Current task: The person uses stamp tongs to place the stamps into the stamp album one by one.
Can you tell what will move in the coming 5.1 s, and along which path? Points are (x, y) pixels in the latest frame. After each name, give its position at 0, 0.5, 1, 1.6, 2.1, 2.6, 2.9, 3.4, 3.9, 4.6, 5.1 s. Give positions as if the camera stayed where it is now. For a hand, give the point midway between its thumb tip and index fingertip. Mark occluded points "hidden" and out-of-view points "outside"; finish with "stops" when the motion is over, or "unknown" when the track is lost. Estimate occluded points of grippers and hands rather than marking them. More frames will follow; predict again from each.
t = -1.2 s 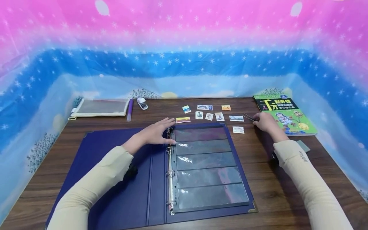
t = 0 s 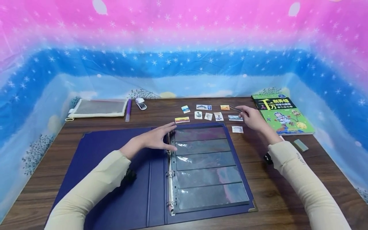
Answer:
metal stamp tongs: (236, 110) (210, 112) (194, 112) (194, 115) (192, 118) (189, 118) (188, 120) (192, 117) (208, 115) (210, 114) (203, 122)
wide yellow and red stamp: (182, 119) (182, 119) (182, 119) (182, 119) (180, 121) (178, 122) (176, 122) (180, 120) (194, 119) (196, 118) (191, 127)
right hand: (233, 110) (207, 110) (191, 113) (190, 117) (189, 119) (186, 119) (186, 119) (190, 116) (204, 115) (207, 114) (202, 122)

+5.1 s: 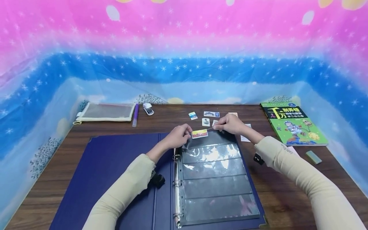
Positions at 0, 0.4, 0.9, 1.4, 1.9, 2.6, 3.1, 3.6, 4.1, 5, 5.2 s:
metal stamp tongs: (212, 128) (209, 133) (207, 134) (208, 138) (208, 135) (205, 138) (205, 139) (207, 134) (213, 119) (211, 122) (213, 117)
wide yellow and red stamp: (200, 134) (198, 139) (196, 139) (198, 143) (198, 139) (196, 142) stops
right hand: (210, 128) (206, 131) (204, 132) (205, 135) (205, 133) (202, 134) (202, 136) (205, 131) (210, 119) (209, 120) (210, 117)

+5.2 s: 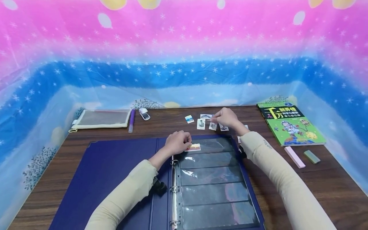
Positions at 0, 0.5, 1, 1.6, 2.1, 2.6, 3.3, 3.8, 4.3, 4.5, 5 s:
metal stamp tongs: (209, 119) (213, 124) (215, 136) (214, 138) (213, 140) (214, 139) (222, 122) (219, 122) (218, 124) (218, 124) (223, 123)
white stamp with green figure: (201, 124) (204, 128) (207, 141) (207, 144) stops
left hand: (187, 143) (195, 140) stops
right hand: (206, 119) (211, 123) (212, 134) (211, 136) (211, 137) (211, 136) (217, 122) (215, 121) (214, 124) (214, 123) (219, 125)

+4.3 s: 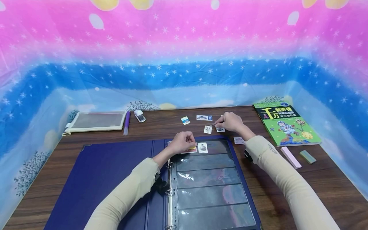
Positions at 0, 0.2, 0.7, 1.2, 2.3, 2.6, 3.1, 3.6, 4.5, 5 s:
metal stamp tongs: (214, 125) (214, 125) (219, 124) (210, 127) (220, 135) (221, 138) (221, 140) (222, 139) (209, 121) (193, 119)
white stamp with pinkish figure: (208, 130) (208, 129) (208, 130) (203, 132) (212, 140) (214, 144) stops
left hand: (191, 143) (191, 143) (192, 143) (192, 143) (193, 142) (193, 142) (193, 142) (192, 142) (188, 154) (184, 161)
right hand: (210, 125) (210, 124) (215, 126) (207, 125) (217, 132) (217, 135) (218, 137) (220, 136) (207, 120) (190, 118)

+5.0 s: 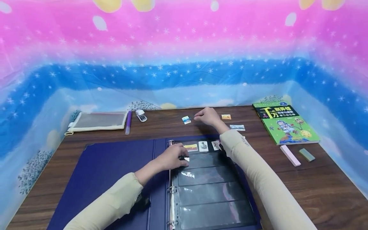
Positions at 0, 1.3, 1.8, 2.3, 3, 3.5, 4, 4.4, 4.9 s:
metal stamp tongs: (194, 118) (190, 116) (190, 110) (197, 127) (198, 146) (197, 151) (195, 155) stops
small blue and white stamp: (186, 120) (184, 119) (183, 113) (190, 131) (192, 150) (191, 156) (189, 161) stops
right hand: (191, 117) (188, 115) (187, 111) (195, 127) (196, 145) (194, 149) stops

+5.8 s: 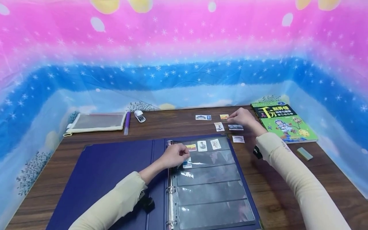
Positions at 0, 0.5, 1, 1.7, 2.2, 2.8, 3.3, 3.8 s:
metal stamp tongs: (227, 119) (227, 123) (223, 124) (222, 118) (205, 136) (205, 149) (207, 152) (210, 149)
cream stamp with dark figure: (219, 127) (219, 127) (218, 128) (215, 124) (198, 144) (198, 156) (199, 159) (200, 160)
right hand: (222, 119) (224, 122) (220, 123) (220, 118) (204, 135) (204, 147) (205, 148) (207, 146)

